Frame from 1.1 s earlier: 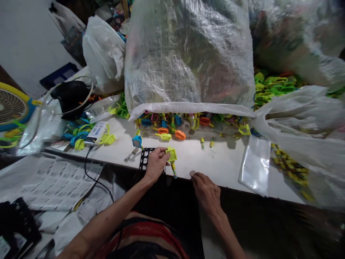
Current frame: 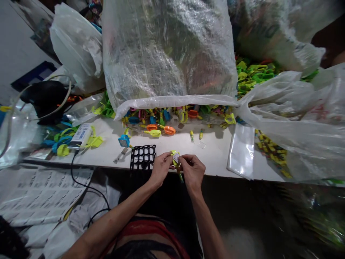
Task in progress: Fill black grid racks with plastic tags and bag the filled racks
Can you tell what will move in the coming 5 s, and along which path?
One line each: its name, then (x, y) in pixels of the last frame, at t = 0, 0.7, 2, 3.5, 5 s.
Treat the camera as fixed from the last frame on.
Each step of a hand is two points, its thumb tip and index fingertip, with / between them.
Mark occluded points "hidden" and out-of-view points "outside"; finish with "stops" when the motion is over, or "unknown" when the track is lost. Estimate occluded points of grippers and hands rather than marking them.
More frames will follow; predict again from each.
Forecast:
clear square plastic cover: (202, 145) (202, 145) (202, 145) (206, 145) (185, 162)
right hand: (179, 155)/(180, 158) (178, 156)/(178, 158) (176, 163)/(177, 163) (204, 148)/(205, 146) (185, 157)/(188, 154)

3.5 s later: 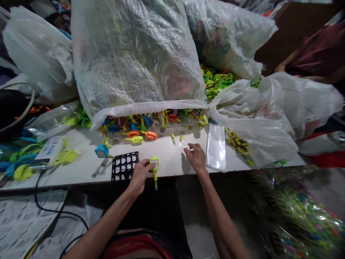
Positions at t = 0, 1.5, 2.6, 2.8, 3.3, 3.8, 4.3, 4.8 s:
yellow plastic toy with square head and handle: (155, 168) (157, 171) (158, 170) (159, 170) (161, 170) (158, 169) (156, 166) (158, 162)
small white patterned square insert: (155, 164) (157, 166) (159, 164) (160, 165) (161, 166) (158, 164) (155, 161) (158, 157)
clear square plastic cover: (185, 147) (165, 165) (160, 164) (161, 165) (162, 166) (182, 151) (181, 147) (186, 145)
left hand: (158, 164)/(157, 164) (162, 163)/(160, 162) (163, 163)/(162, 161) (163, 164)/(163, 161) (164, 167)/(165, 160) (160, 164)/(159, 159) (158, 160)/(156, 157) (161, 156)/(160, 152)
right hand: (184, 149)/(184, 147) (164, 160)/(168, 158) (166, 168)/(162, 168) (166, 172)/(160, 170) (167, 175)/(161, 172) (188, 154)/(185, 154) (185, 149)/(182, 150) (192, 146)/(189, 146)

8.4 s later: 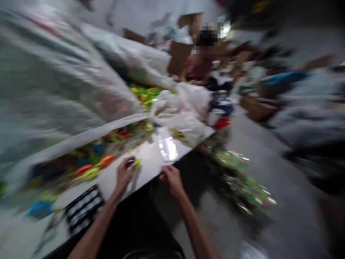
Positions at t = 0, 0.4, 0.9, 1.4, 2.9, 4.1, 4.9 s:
yellow plastic toy with square head and handle: (135, 163) (122, 177) (116, 184) (117, 187) (121, 187) (120, 185) (119, 188)
left hand: (138, 159)/(139, 161) (118, 177)/(119, 176) (119, 177)/(119, 179) (117, 181)/(118, 182) (122, 181)/(119, 179) (118, 180)/(117, 179) (117, 182)/(116, 180)
right hand: (155, 164)/(156, 170) (127, 169)/(131, 171) (120, 175)/(120, 174) (126, 180)/(121, 179) (124, 183)/(127, 176) (119, 178)/(122, 180) (119, 187)/(117, 181)

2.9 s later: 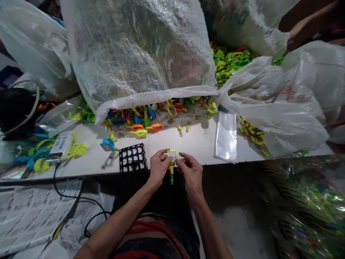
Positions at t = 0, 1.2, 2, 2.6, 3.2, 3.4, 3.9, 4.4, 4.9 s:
yellow plastic toy with square head and handle: (172, 160) (172, 158) (172, 162) (173, 162) (173, 161) (171, 159) (167, 149) (169, 155) (171, 157)
small white patterned square insert: (172, 155) (172, 155) (173, 156) (173, 157) (175, 157) (172, 153) (165, 145) (169, 150) (172, 152)
clear square plastic cover: (173, 156) (173, 155) (174, 156) (174, 157) (175, 157) (172, 153) (165, 145) (169, 150) (172, 152)
left hand: (176, 156)/(171, 151) (173, 154)/(170, 151) (174, 156)/(170, 152) (175, 156)/(171, 152) (177, 161)/(174, 149) (175, 156)/(171, 147) (169, 147)/(164, 142) (171, 151)/(167, 144) (174, 159)/(170, 143)
right hand: (176, 158)/(180, 153) (174, 152)/(175, 154) (173, 161)/(172, 154) (174, 161)/(175, 153) (175, 162)/(177, 151) (173, 157)/(175, 149) (167, 157)/(168, 151) (173, 155)/(175, 146) (175, 158)/(174, 149)

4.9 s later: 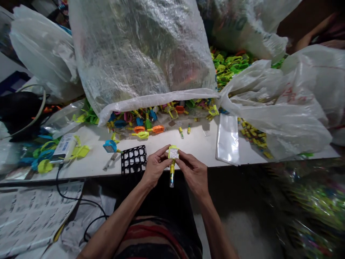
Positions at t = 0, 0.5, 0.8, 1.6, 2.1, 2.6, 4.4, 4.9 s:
yellow plastic toy with square head and handle: (173, 158) (173, 159) (175, 162) (174, 162) (174, 163) (175, 166) hidden hidden
small white patterned square insert: (174, 153) (174, 154) (176, 157) (175, 156) (175, 157) (177, 162) hidden hidden
clear square plastic cover: (174, 153) (174, 154) (176, 157) (175, 156) (176, 157) (184, 158) hidden hidden
left hand: (176, 160)/(172, 145) (177, 161)/(173, 146) (178, 163)/(176, 149) (176, 162)/(173, 150) (177, 163)/(175, 151) (175, 165)/(176, 154) unknown
right hand: (177, 159)/(176, 150) (180, 161)/(175, 154) (182, 159)/(178, 153) (179, 166)/(176, 157) (181, 167)/(176, 157) (190, 162)/(184, 161) unknown

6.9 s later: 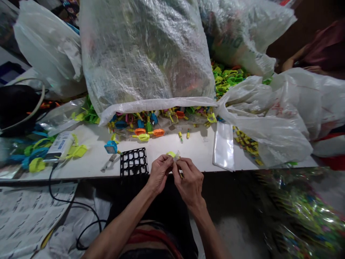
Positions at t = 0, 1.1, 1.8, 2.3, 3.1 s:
yellow plastic toy with square head and handle: (172, 158) (159, 164) (165, 165) (167, 166) (170, 171)
small white patterned square insert: hidden (160, 161) (165, 162) (168, 163) (170, 165)
clear square plastic cover: (177, 155) (167, 155) (167, 162) (168, 162) (171, 165)
left hand: (175, 158)/(171, 159) (165, 156)/(161, 154) (171, 158)/(167, 156) (173, 164)/(170, 157) (174, 169)/(174, 164)
right hand: (177, 163)/(173, 164) (169, 155)/(170, 155) (172, 165)/(166, 163) (173, 166)/(168, 164) (172, 171)/(168, 171)

